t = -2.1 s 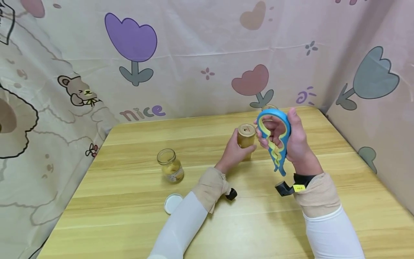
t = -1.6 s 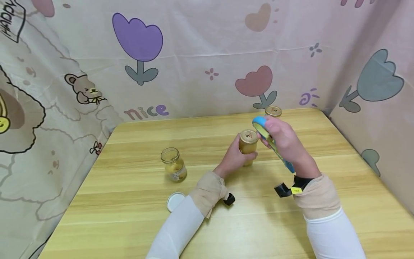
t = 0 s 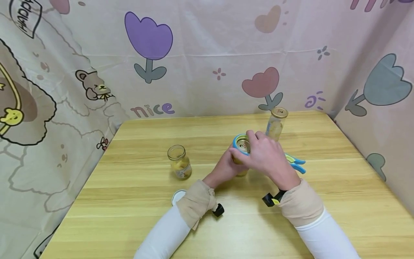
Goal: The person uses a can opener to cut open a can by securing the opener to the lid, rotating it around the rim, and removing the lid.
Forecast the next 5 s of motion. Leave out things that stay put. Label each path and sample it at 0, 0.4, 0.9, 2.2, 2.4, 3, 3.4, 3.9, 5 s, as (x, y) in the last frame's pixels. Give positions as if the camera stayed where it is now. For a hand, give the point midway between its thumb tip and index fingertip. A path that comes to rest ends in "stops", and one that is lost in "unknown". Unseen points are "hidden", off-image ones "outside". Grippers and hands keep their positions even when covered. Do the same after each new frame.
blue and yellow jar opener: (262, 153) (259, 153) (255, 153) (238, 148) (236, 147) (234, 145) stops
gold metal lid with white underside: (243, 145) (240, 146) (235, 146) (219, 143) (217, 143) (213, 142) stops
right hand: (237, 147) (234, 150) (229, 150) (213, 149) (212, 148) (208, 147) stops

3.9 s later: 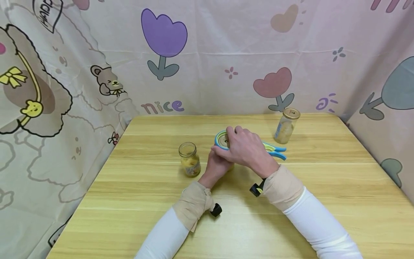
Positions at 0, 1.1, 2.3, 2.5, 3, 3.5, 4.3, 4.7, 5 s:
blue and yellow jar opener: (245, 145) (245, 144) (242, 138) (242, 137) (241, 136) (242, 136) (245, 132) (242, 132) (247, 138)
gold metal lid with white underside: (224, 141) (225, 141) (225, 141) (225, 141) (226, 142) (226, 141) (229, 135) (239, 131) (243, 135)
right hand: (219, 146) (220, 147) (217, 144) (216, 144) (218, 145) (218, 146) (221, 139) (229, 133) (235, 137)

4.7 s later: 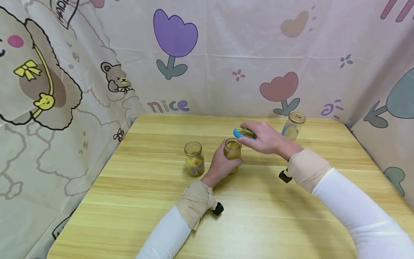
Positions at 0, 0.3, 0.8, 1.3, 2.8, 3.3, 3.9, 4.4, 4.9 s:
blue and yellow jar opener: (249, 134) (253, 140) (262, 157) (262, 175) (252, 203) (248, 201) (244, 204) (243, 202) (243, 208)
gold metal lid with white underside: (246, 132) (249, 136) (255, 144) (256, 155) (240, 182) (238, 180) (235, 182) (236, 179) (236, 183)
right hand: (235, 134) (242, 138) (251, 141) (252, 153) (235, 180) (233, 179) (231, 179) (232, 176) (231, 180)

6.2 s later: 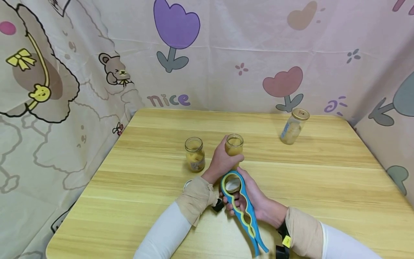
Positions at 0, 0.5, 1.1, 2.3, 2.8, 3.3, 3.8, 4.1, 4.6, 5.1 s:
blue and yellow jar opener: (243, 208) (244, 210) (246, 205) (255, 194) (269, 177) (285, 161) (295, 157) (299, 155) (310, 150) (331, 145)
gold metal lid with white underside: (232, 185) (225, 184) (216, 182) stops
left hand: (237, 148) (237, 148) (237, 148) (237, 146) (236, 147) (235, 146) (235, 145) (235, 143) (236, 132) (265, 129)
right hand: (227, 183) (227, 185) (232, 178) (242, 169) (262, 151) (285, 136) (299, 132) (303, 130) (316, 124) (341, 117)

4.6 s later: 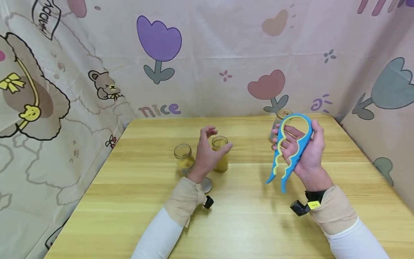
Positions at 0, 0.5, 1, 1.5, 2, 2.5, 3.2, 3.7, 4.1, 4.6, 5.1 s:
blue and yellow jar opener: (289, 148) (307, 141) (322, 136) (322, 135) (319, 134) (323, 133) (326, 132) (324, 133) (322, 135) (316, 138) (306, 143)
glass jar of pale fruit with blue label: (278, 128) (278, 128) (278, 128) (278, 128) (278, 128) (278, 128) (281, 126) (280, 127) (279, 129) (273, 135) (268, 141)
gold metal lid: (284, 114) (284, 114) (284, 114) (284, 114) (284, 114) (284, 114) (284, 114) (284, 116) (281, 118) (276, 124) (271, 129)
left hand: (220, 136) (243, 131) (269, 146) (275, 144) (274, 137) (277, 124) (280, 122) (280, 126) (279, 130) (274, 136) (271, 142)
right hand: (293, 123) (314, 115) (331, 110) (331, 109) (329, 108) (332, 107) (333, 106) (332, 108) (328, 109) (320, 113) (306, 118)

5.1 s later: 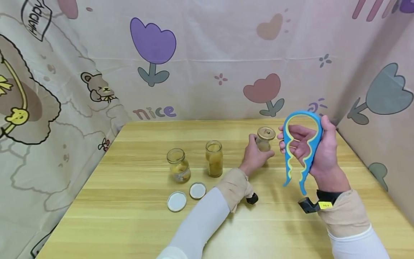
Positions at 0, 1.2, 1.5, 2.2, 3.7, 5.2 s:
blue and yellow jar opener: (301, 148) (290, 155) (286, 156) (279, 162) (261, 157) (262, 154)
glass jar of pale fruit with blue label: (263, 145) (250, 154) (248, 157) (243, 162) (240, 167) (239, 166)
gold metal lid: (266, 133) (252, 145) (249, 147) (243, 151) (240, 151) (236, 151)
left hand: (266, 145) (253, 156) (251, 158) (246, 162) stops
right hand: (300, 123) (286, 130) (280, 133) (267, 143) (240, 155) (239, 157)

